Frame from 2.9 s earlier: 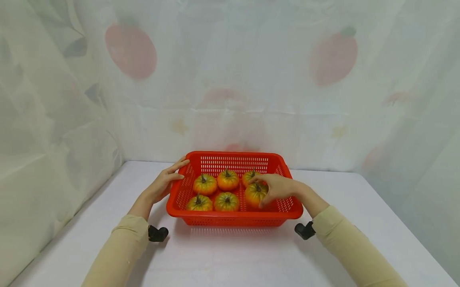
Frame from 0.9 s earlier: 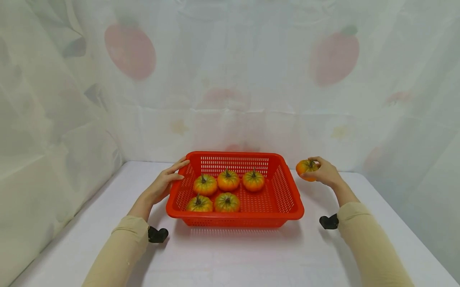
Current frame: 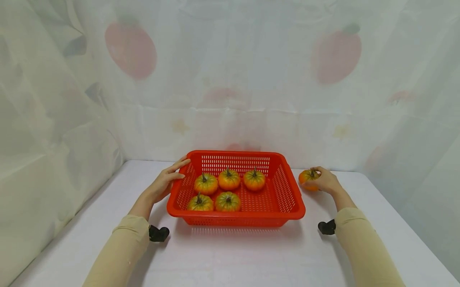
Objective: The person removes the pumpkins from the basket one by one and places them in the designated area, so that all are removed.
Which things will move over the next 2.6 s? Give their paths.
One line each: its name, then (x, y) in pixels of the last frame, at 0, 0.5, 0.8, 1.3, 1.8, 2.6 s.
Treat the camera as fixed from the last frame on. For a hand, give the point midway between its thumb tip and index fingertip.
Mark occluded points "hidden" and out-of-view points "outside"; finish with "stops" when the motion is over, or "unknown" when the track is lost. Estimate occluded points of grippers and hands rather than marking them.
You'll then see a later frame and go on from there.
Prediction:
right hand: (303, 177) (303, 178) (304, 178) (306, 176) (311, 163) (290, 130)

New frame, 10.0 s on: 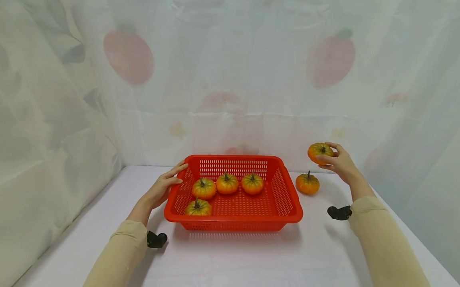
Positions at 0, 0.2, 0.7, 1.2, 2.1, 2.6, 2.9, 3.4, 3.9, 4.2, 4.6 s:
small orange pumpkin: (321, 153) (328, 158) (333, 174) (333, 182) stops
right hand: (317, 149) (324, 154) (332, 170) (333, 178) (333, 180) (333, 181) (334, 179) (339, 170) (336, 147) (322, 134) (295, 122)

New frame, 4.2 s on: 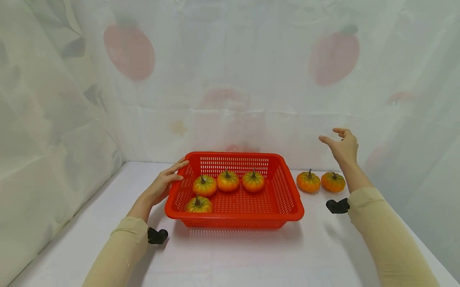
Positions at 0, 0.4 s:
right hand: (324, 132) (296, 120)

